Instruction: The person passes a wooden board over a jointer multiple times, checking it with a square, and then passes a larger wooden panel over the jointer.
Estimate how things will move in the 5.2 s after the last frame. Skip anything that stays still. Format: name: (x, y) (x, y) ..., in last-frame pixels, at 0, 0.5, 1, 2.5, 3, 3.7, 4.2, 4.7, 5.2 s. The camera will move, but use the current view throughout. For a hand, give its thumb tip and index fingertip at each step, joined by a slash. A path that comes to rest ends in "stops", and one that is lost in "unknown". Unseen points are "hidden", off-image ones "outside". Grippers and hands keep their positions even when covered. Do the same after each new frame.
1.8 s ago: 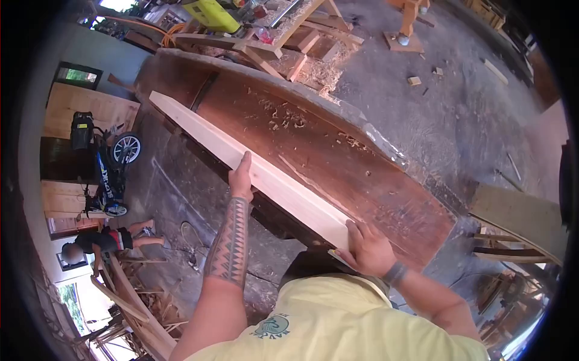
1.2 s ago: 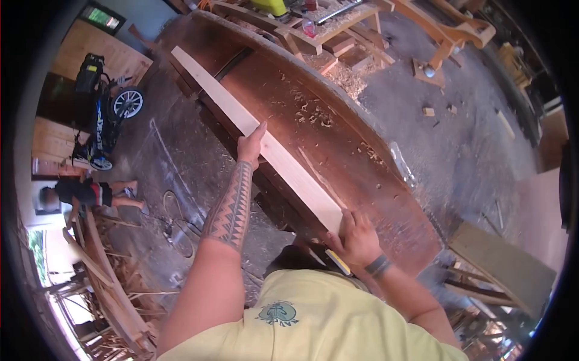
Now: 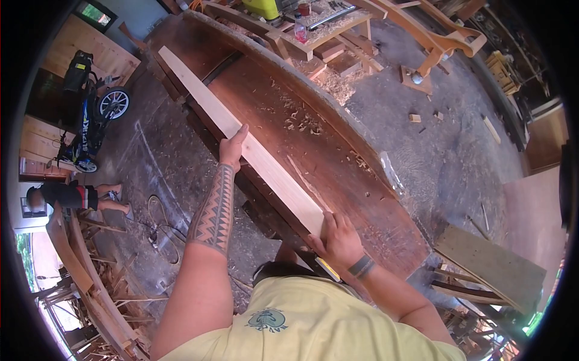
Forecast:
long pale wooden board: (246, 144) (241, 140) (230, 131) (208, 101) (199, 94) (186, 85) (179, 78) (172, 71) (167, 69)
left hand: (246, 125)/(248, 131) (241, 120)/(244, 127) (234, 114)/(238, 120) (255, 150)/(267, 154) (251, 143)/(263, 152) (220, 137)/(210, 144) (221, 132)/(211, 142) stops
right hand: (313, 236)/(328, 212) (307, 231)/(322, 206) (296, 222)/(310, 196) (266, 183)/(277, 154) (250, 162)/(259, 138) (226, 130)/(237, 119) (212, 113)/(223, 97) (201, 100)/(212, 91) (193, 91)/(204, 83)

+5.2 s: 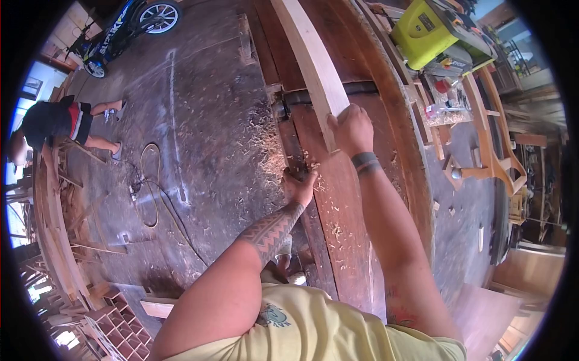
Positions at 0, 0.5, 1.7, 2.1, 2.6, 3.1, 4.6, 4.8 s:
long pale wooden board: (309, 52) (306, 47) (287, 28) (284, 23) (282, 21) (266, 16) (223, 19) (219, 21)
left hand: (314, 172)/(293, 167) (314, 171)/(293, 170) (316, 176)/(289, 170) (318, 179)/(288, 171) (316, 178)/(285, 165) (278, 211)/(273, 209) (174, 83)/(193, 87) (172, 85)/(193, 87)
right hand: (331, 117)/(347, 116) (322, 93)/(340, 93) (308, 59)/(326, 61) (304, 53)/(323, 55) (297, 36)/(316, 37) (275, 60)/(292, 44) (194, 115)/(204, 109) (195, 122)/(199, 111)

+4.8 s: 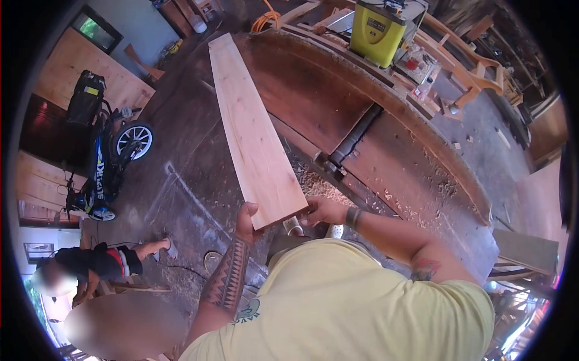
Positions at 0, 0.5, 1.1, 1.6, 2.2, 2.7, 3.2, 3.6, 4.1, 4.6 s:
long pale wooden board: (252, 131) (258, 141) (252, 126) (242, 107) (244, 106) (255, 115) (271, 141) (312, 193) (404, 284) (430, 249)
left hand: (255, 206)/(266, 197) (255, 221)/(266, 209) (208, 197)/(247, 173) (174, 176)/(233, 154) (174, 171)/(231, 144) (203, 169)/(246, 151) (281, 213)/(293, 203) (330, 283)/(338, 262) (399, 313)/(433, 301) (405, 232)/(415, 221)
right hand: (303, 223)/(293, 212) (311, 238)/(304, 230) (324, 183)/(318, 195) (317, 146)/(316, 174) (320, 135)/(319, 167) (315, 164)/(311, 178) (320, 225)/(316, 201) (351, 272)/(371, 251) (404, 335)/(421, 319) (454, 303)/(465, 286)

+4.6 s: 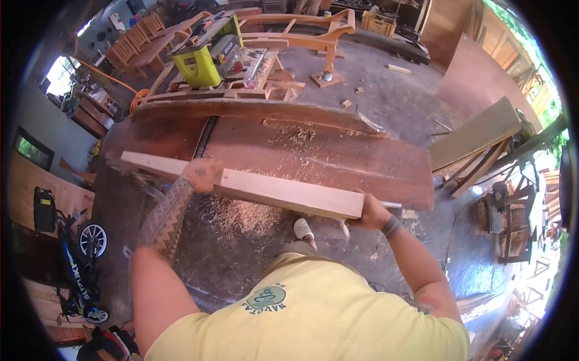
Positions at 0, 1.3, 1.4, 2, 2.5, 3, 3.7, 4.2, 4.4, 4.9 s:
long pale wooden board: (237, 183) (315, 181) (326, 175) (340, 161) (345, 158) (337, 155) (328, 151) (306, 145) (297, 145) (266, 146)
left hand: (216, 185)/(219, 172) (361, 176)/(360, 171) (372, 174)/(370, 168) (378, 164)/(379, 152) (388, 164)/(355, 171) (376, 158)/(345, 171) (343, 159)/(319, 175) (320, 155)/(298, 173) (312, 151)/(291, 167) (292, 157)/(286, 165)
right hand: (348, 223)/(343, 198) (432, 175)/(424, 156) (439, 178)/(433, 161) (443, 179)/(442, 167) (436, 179)/(432, 165) (427, 177)/(423, 162) (411, 172)/(400, 153) (391, 169)/(380, 149) (381, 168)/(370, 147) (354, 166)/(343, 144)

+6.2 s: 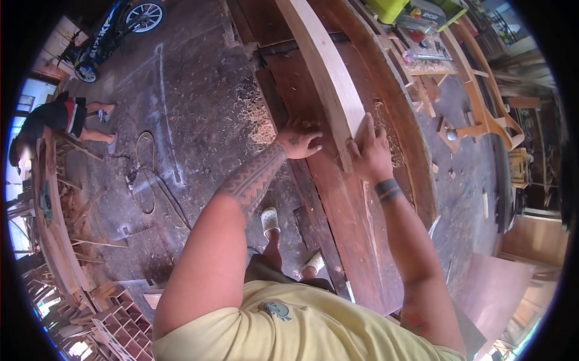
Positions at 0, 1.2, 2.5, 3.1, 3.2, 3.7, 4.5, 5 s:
long pale wooden board: (324, 65) (303, 19) outside outside outside outside (220, 21) (212, 54)
left hand: (318, 147)/(319, 133) (320, 148)/(326, 124) (320, 148)/(327, 125) (320, 148)/(327, 125) (320, 148)/(327, 125) (272, 137)/(275, 130) (197, 94)/(194, 84) (174, 143)/(190, 134)
right hand: (351, 142)/(372, 114) (319, 59)/(338, 41) (291, 14)/(308, 4) (283, 8)/outside (276, 5)/outside (213, 42)/(238, 17) (220, 192)/(229, 180) (228, 188)/(239, 169)

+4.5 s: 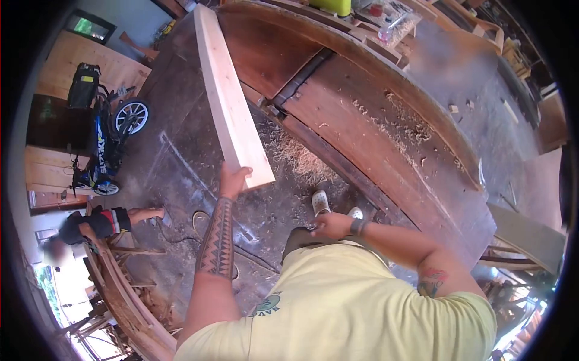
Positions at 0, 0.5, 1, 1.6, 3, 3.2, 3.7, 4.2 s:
long pale wooden board: (228, 97) (243, 129) (244, 133) (252, 123) (246, 137) (251, 137) (262, 140) (276, 146)
left hand: (249, 168)/(239, 160) (256, 216)/(262, 202) (260, 219)/(272, 203) (288, 212)/(300, 199) (274, 219)/(290, 211) (279, 217)/(293, 208) (293, 218)/(308, 209) (321, 222)/(328, 217)
right hand: (313, 234)/(313, 221) (322, 228)/(318, 209) (317, 238)/(300, 203) (333, 236)/(314, 205) (304, 214)/(307, 183) (311, 220)/(316, 193) (330, 229)/(331, 201) (354, 254)/(339, 228)

